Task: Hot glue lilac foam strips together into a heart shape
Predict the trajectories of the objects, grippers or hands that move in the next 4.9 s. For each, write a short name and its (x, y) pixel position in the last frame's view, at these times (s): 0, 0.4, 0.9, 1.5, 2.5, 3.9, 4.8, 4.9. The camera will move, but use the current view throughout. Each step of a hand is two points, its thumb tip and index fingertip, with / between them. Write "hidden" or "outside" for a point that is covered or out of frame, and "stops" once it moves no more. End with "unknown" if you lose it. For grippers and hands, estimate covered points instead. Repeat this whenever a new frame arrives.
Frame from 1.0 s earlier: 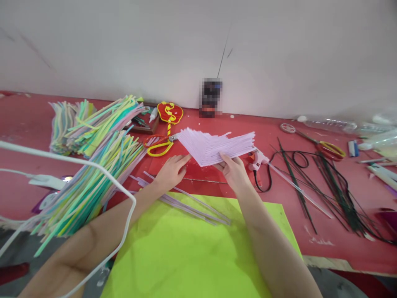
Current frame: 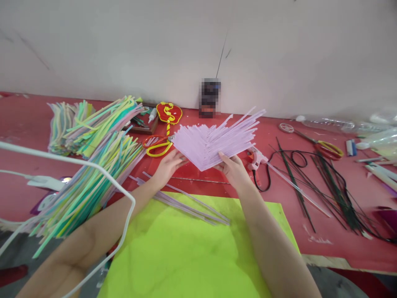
lilac heart-shaped strip assembly: (208, 145) (204, 153) stops
single lilac strip: (188, 195) (188, 195) (188, 195) (188, 195) (188, 195) (188, 195) (192, 194) (196, 192)
left hand: (183, 160)/(186, 148) (179, 154)/(182, 148) (177, 153)/(181, 150) (182, 156)/(172, 142) (192, 182)/(202, 177) (192, 173)/(196, 160) (186, 163)/(191, 165) (192, 171)/(193, 172)
right hand: (220, 153)/(219, 150) (215, 155)/(216, 156) (217, 157)/(220, 158) (218, 158)/(221, 160) (212, 160)/(212, 161) (225, 151)/(225, 155) (200, 198)/(197, 198) (202, 195)/(199, 194)

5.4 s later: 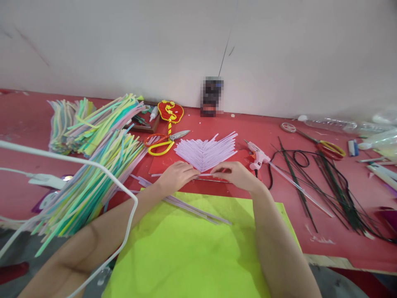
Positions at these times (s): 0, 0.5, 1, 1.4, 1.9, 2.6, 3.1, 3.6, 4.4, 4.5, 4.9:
left hand: (197, 176)/(198, 174) (196, 172)/(199, 172) (194, 172)/(196, 168) (196, 173)/(199, 172) (198, 178)/(200, 177) (199, 176)/(200, 176) (192, 165)/(192, 168) (190, 166)/(191, 167) (191, 168)/(189, 171) (192, 167)/(188, 170) (197, 173)/(191, 176)
right hand: (214, 174)/(212, 176) (206, 174)/(203, 177) (207, 169)/(203, 170) (205, 170)/(202, 172) (208, 172)/(206, 177) (207, 173)/(204, 177) (216, 162)/(217, 166) (216, 163)/(217, 167) (219, 161)/(219, 166) (220, 161)/(220, 165) (222, 159)/(222, 164)

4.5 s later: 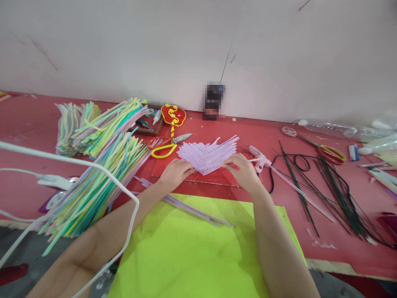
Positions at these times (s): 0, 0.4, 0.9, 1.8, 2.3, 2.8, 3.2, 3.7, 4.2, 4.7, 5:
single lilac strip: (205, 175) (204, 174) (205, 175) (205, 175) (207, 166) (206, 167) (205, 171) (205, 175) (202, 174) (206, 178) (204, 180)
left hand: (194, 170)/(190, 173) (199, 176)/(193, 179) (194, 170)/(195, 170) (191, 165)/(187, 174) (191, 166)/(194, 157) (202, 186)/(203, 166) (200, 191)/(203, 171) (202, 193)/(203, 172) (197, 186)/(197, 169) (202, 183)/(204, 180) (201, 183)/(202, 184)
right hand: (223, 164)/(222, 168) (224, 162)/(224, 167) (226, 161)/(226, 165) (224, 163)/(225, 167) (211, 167)/(213, 170) (208, 168)/(207, 172) (209, 171)/(205, 174) (208, 178)/(205, 179) (206, 175)/(206, 177) (209, 179)/(207, 181) (209, 180)/(206, 181)

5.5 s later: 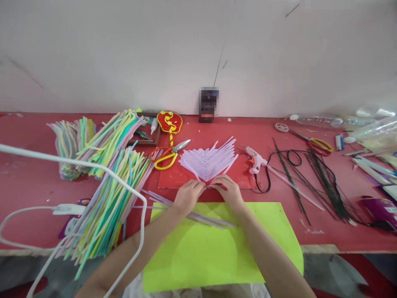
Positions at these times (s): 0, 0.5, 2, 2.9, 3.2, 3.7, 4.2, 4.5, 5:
single lilac strip: (207, 186) (207, 184) (210, 188) (205, 182) (214, 167) (215, 170) stops
left hand: (204, 188)/(204, 186) (205, 186)/(203, 186) (206, 188)/(206, 186) (205, 178)/(202, 178) (210, 161)/(209, 161) (207, 161)/(206, 164) (204, 157)/(201, 162) (204, 157)/(201, 162) (200, 155)/(198, 160)
right hand: (213, 184)/(211, 185) (214, 183)/(212, 185) (217, 181)/(214, 180) (220, 181)/(220, 176) (230, 161)/(218, 166) (215, 167)/(217, 178) stops

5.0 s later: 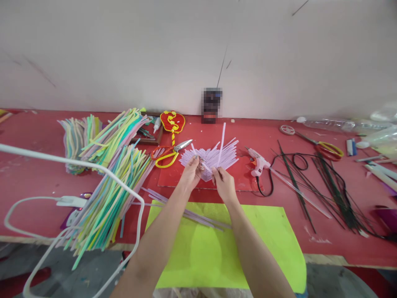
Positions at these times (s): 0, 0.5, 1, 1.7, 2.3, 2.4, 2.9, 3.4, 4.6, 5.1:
single lilac strip: (213, 172) (214, 172) (211, 174) (210, 174) (212, 177) (211, 178) (209, 177) (208, 176) (212, 178) (213, 181)
left hand: (201, 154)/(199, 159) (203, 156)/(200, 160) (201, 157)/(195, 156) (197, 154)/(192, 155) (195, 155)/(190, 155) (194, 156)/(188, 156) (190, 156)/(185, 156) (190, 154)/(184, 154) (211, 173)/(209, 176) (210, 172)/(207, 178)
right hand: (213, 168)/(215, 180) (214, 168)/(215, 179) (210, 170)/(212, 181) (208, 170)/(210, 182) (211, 172)/(214, 185) (210, 172)/(213, 185) (208, 172)/(207, 183) (208, 173)/(209, 185) (219, 171)/(219, 173) (218, 173)/(218, 175)

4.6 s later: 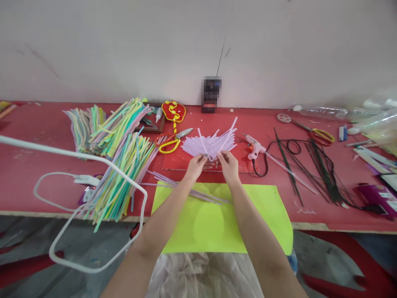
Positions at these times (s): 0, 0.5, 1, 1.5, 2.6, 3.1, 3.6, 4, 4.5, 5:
single lilac strip: (212, 160) (212, 162) (213, 161) (207, 157) (208, 165) (207, 165) (207, 165) (208, 165) (207, 164) (203, 162)
left hand: (210, 155)/(209, 159) (210, 154)/(207, 160) (213, 158)/(210, 162) (202, 152)/(198, 154) (204, 166)/(198, 153) (204, 165)/(193, 154) (204, 165)/(193, 154) (204, 165)/(193, 154) (204, 165)/(193, 154) (196, 163)/(193, 152)
right hand: (218, 153)/(218, 156) (216, 154)/(216, 157) (217, 154)/(216, 157) (215, 154)/(215, 159) (214, 162)/(215, 164) (214, 162)/(215, 164) (216, 161)/(217, 162) (219, 160)/(221, 155) (216, 159)/(213, 155) (205, 162)/(204, 160)

